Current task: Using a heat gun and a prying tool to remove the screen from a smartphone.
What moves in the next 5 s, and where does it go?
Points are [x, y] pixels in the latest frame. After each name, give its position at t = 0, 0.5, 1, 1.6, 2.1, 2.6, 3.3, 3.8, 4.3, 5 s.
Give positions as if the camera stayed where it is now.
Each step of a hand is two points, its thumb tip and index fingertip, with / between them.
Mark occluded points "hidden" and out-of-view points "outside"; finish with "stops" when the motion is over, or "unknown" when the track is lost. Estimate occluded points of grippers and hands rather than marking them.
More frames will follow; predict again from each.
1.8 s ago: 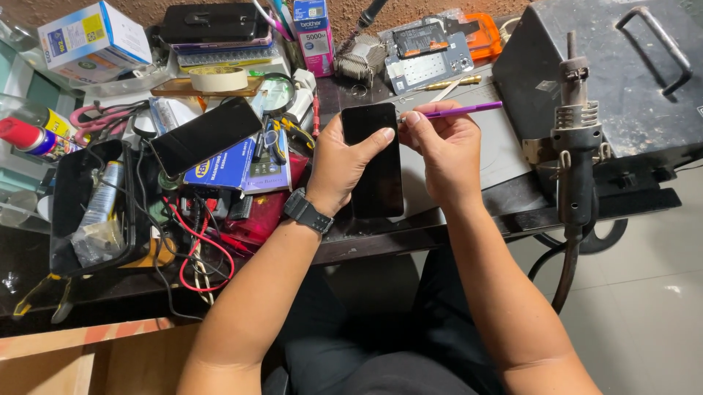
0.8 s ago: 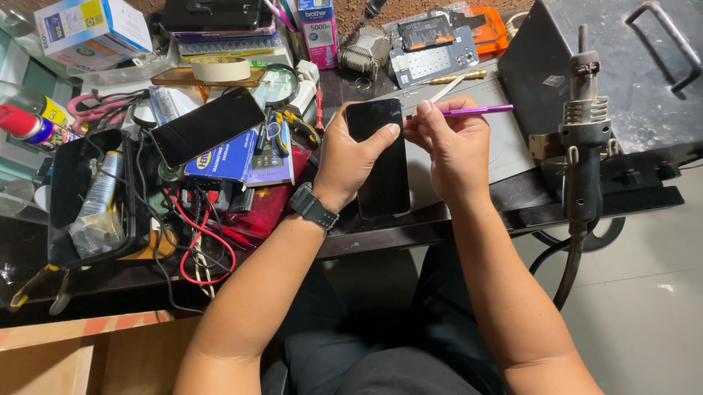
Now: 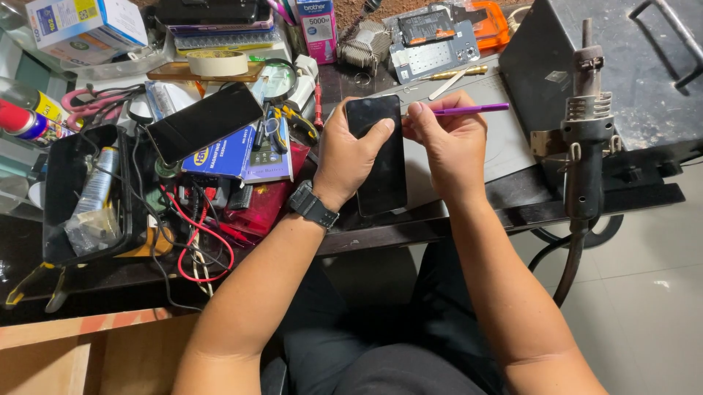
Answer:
black smartphone with silver frame: [376, 155] [374, 153] [367, 149] [360, 145] [351, 139] [345, 134] [347, 135] [353, 140] [357, 144] [361, 149]
purple-handled prying tool: [460, 111] [449, 109] [438, 115] [432, 127] [428, 144] [434, 153] [430, 145] [426, 136] [423, 120] [425, 103]
left hand: [388, 118]/[377, 112] [383, 118]/[374, 111] [375, 114]/[366, 109] [365, 109]/[356, 106] [353, 101]/[344, 99] [342, 97]/[335, 90] [347, 99]/[336, 123] [352, 104]/[346, 106] [357, 110]/[350, 120] [367, 113]/[355, 117]
right hand: [415, 101]/[424, 111] [404, 101]/[413, 110] [395, 110]/[404, 117] [389, 130]/[403, 142] [391, 150]/[402, 159] [393, 156]/[405, 167] [388, 147]/[401, 156] [385, 136]/[397, 145] [380, 125]/[393, 131] [379, 109]/[393, 116]

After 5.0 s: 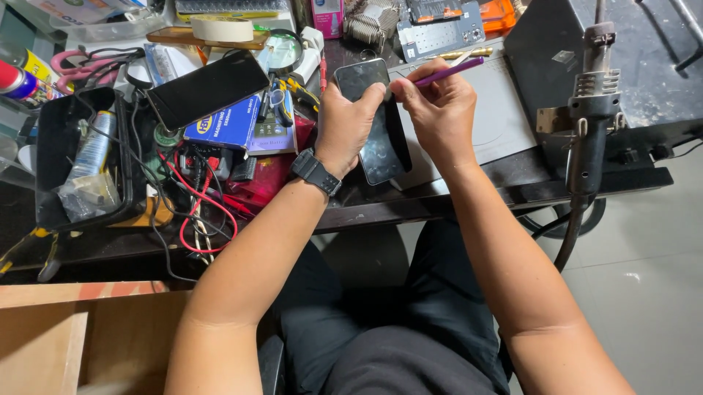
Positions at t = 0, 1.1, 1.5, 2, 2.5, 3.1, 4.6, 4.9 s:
black smartphone with silver frame: [370, 122] [375, 126] [377, 126] [378, 126] [374, 127] [368, 122] [354, 110] [353, 108]
purple-handled prying tool: [439, 75] [446, 56] [449, 52] [451, 47] [445, 53] [441, 65] [440, 118] [441, 122]
left hand: [379, 85]/[366, 89] [388, 89]/[382, 74] [389, 90]/[383, 77] [390, 90]/[382, 77] [386, 91]/[381, 77] [379, 86]/[371, 74] [364, 74]/[355, 70] [359, 72]/[343, 76]
right hand: [392, 80]/[406, 87] [396, 61]/[412, 71] [398, 57]/[414, 66] [401, 52]/[416, 62] [395, 60]/[414, 71] [391, 77]/[408, 85] [394, 127]/[408, 135] [396, 131]/[409, 140]

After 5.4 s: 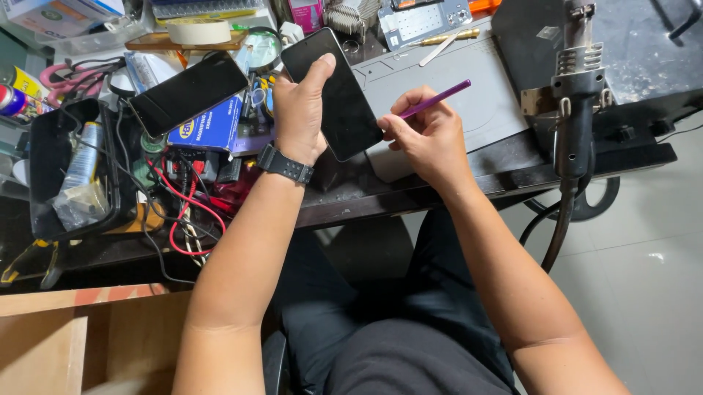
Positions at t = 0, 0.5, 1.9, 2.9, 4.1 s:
left hand: [330, 57]/[326, 58] [342, 63]/[337, 55] [346, 63]/[347, 63] [342, 62]/[346, 68] [337, 58]/[346, 69]
right hand: [381, 116]/[396, 116] [388, 108]/[393, 115] [390, 120]/[400, 110] [383, 116]/[391, 111] [381, 109]/[393, 98]

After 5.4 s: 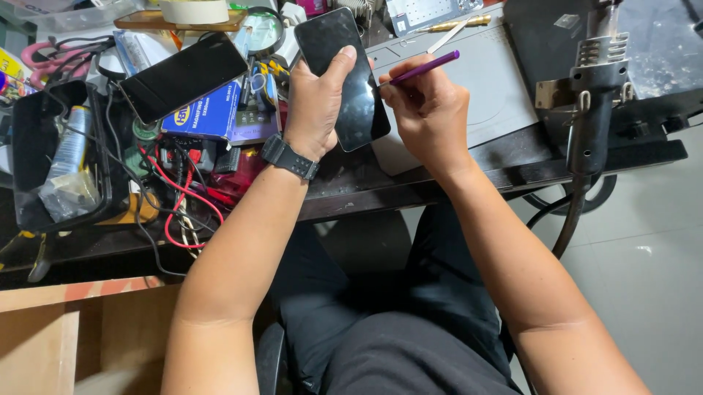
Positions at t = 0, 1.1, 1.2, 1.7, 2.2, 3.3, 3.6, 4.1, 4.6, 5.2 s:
purple-handled prying tool: [421, 69] [433, 66] [433, 67] [421, 71] [425, 66] [435, 54] [435, 55] [440, 57] stops
left hand: [350, 47]/[347, 38] [351, 45]/[357, 49] [352, 47]/[359, 47] [357, 52]/[360, 49] [359, 53]/[360, 46] [361, 52]/[353, 48] [360, 51]/[352, 57] [363, 50]/[374, 57] [365, 53]/[362, 60] [364, 51]/[360, 42]
right hand: [384, 88]/[393, 78] [389, 83]/[401, 71] [390, 84]/[402, 72] [386, 83]/[394, 79] [384, 83]/[396, 75] [392, 72]/[400, 62] stops

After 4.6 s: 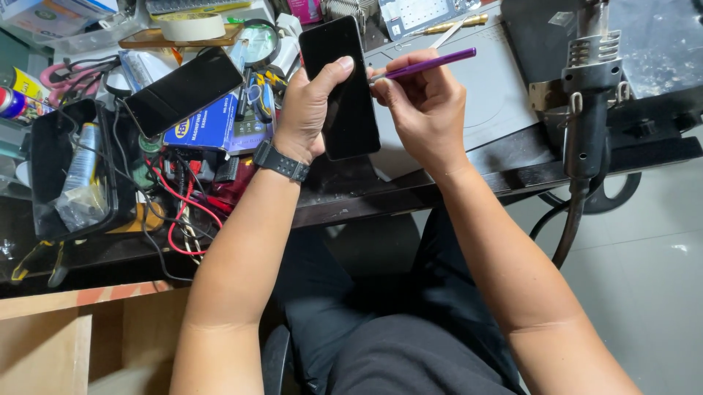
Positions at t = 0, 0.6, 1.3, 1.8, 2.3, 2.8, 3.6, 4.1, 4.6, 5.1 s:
purple-handled prying tool: [425, 66] [424, 67] [418, 76] [421, 82] [418, 90] [417, 100] [447, 91] [437, 101] [436, 105] [432, 105]
left hand: [351, 61]/[349, 67] [350, 60]/[348, 50] [350, 64]/[346, 48] [351, 65]/[349, 67] [349, 64]/[345, 66] [350, 66]/[340, 77] [334, 48]/[315, 66] [349, 56]/[350, 56] [349, 56]/[352, 51] [349, 57]/[348, 49]
right hand: [377, 80]/[390, 71] [376, 82]/[389, 72] [377, 94]/[387, 87] [381, 104]/[386, 94] [378, 111]/[386, 104] [378, 121]/[386, 114] [402, 108]/[411, 98] [393, 115]/[402, 107] [389, 119]/[394, 113] [387, 120]/[393, 114]

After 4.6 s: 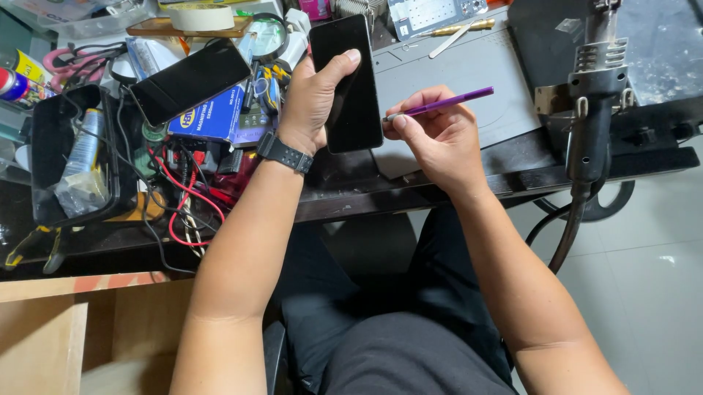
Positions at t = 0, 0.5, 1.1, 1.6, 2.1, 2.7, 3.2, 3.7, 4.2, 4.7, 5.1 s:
black smartphone with silver frame: [346, 83] [345, 85] [345, 86] [344, 90] [345, 88] [347, 85] [356, 76] [359, 76] [364, 75] stops
purple-handled prying tool: [442, 104] [437, 104] [432, 107] [400, 122] [429, 101] [434, 99] [439, 105] [449, 99] [448, 97] [443, 96] [434, 99]
left hand: [357, 53]/[360, 48] [358, 54]/[357, 46] [355, 55]/[350, 46] [351, 58]/[345, 49] [355, 54]/[333, 33] [357, 50]/[330, 25] [369, 55]/[355, 24] [370, 90]/[361, 42] [371, 91]/[358, 45] [373, 97]/[360, 53] [373, 95]/[350, 53]
right hand: [395, 116]/[400, 110] [392, 117]/[399, 111] [389, 119]/[396, 113] [388, 120]/[381, 118] [386, 116]/[394, 108] [387, 113]/[397, 105] [395, 111]/[401, 105] [403, 103]/[411, 99] [401, 105]/[408, 97] [401, 106]/[406, 97] [399, 108]/[402, 97]

